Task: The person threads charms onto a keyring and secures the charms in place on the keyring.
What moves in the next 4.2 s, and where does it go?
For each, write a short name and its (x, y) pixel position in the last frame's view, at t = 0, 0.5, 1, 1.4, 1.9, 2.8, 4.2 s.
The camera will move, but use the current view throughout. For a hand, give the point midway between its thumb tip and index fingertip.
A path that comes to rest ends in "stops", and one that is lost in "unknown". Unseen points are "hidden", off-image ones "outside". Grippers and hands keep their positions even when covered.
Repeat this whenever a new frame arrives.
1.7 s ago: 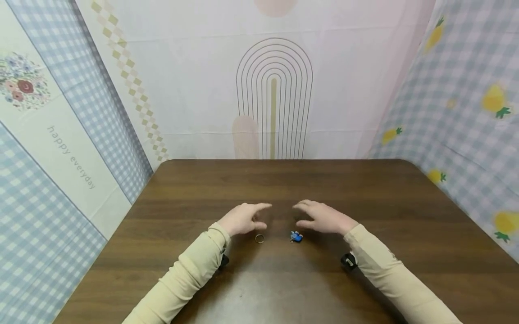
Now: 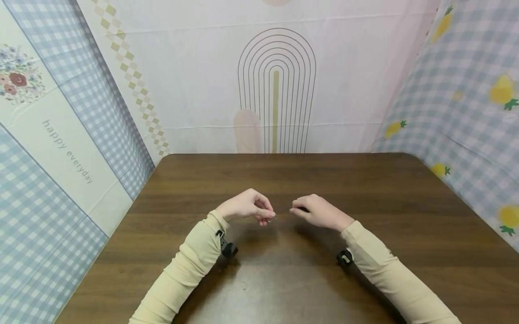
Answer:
metal keyring: (272, 217) (278, 202) (279, 201) (278, 206) (277, 208) (280, 205) (282, 193)
small blue charm: (302, 210) (300, 199) (297, 203) (297, 204) (298, 205) (302, 202) (304, 197)
left hand: (276, 218) (280, 202) (280, 199) (281, 202) (280, 200) (285, 196) (283, 187)
right hand: (296, 213) (288, 201) (284, 203) (285, 205) (284, 208) (288, 204) (289, 196)

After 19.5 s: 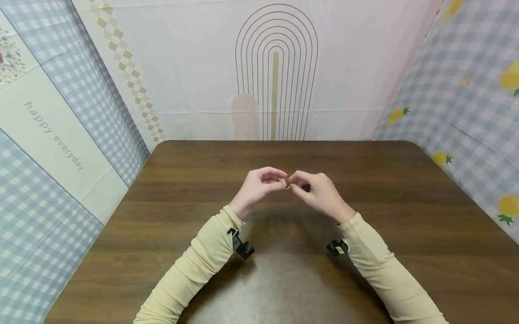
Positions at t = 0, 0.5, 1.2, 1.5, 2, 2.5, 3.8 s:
metal keyring: (285, 184) (284, 183) (288, 178) (286, 185) (287, 180) (284, 185) (279, 200)
small blue charm: (306, 188) (305, 188) (309, 185) (308, 187) (308, 186) (307, 188) (301, 199)
left hand: (288, 180) (286, 180) (288, 175) (287, 180) (286, 175) (286, 177) (281, 196)
right hand: (291, 185) (290, 184) (293, 179) (292, 183) (292, 182) (292, 185) (289, 204)

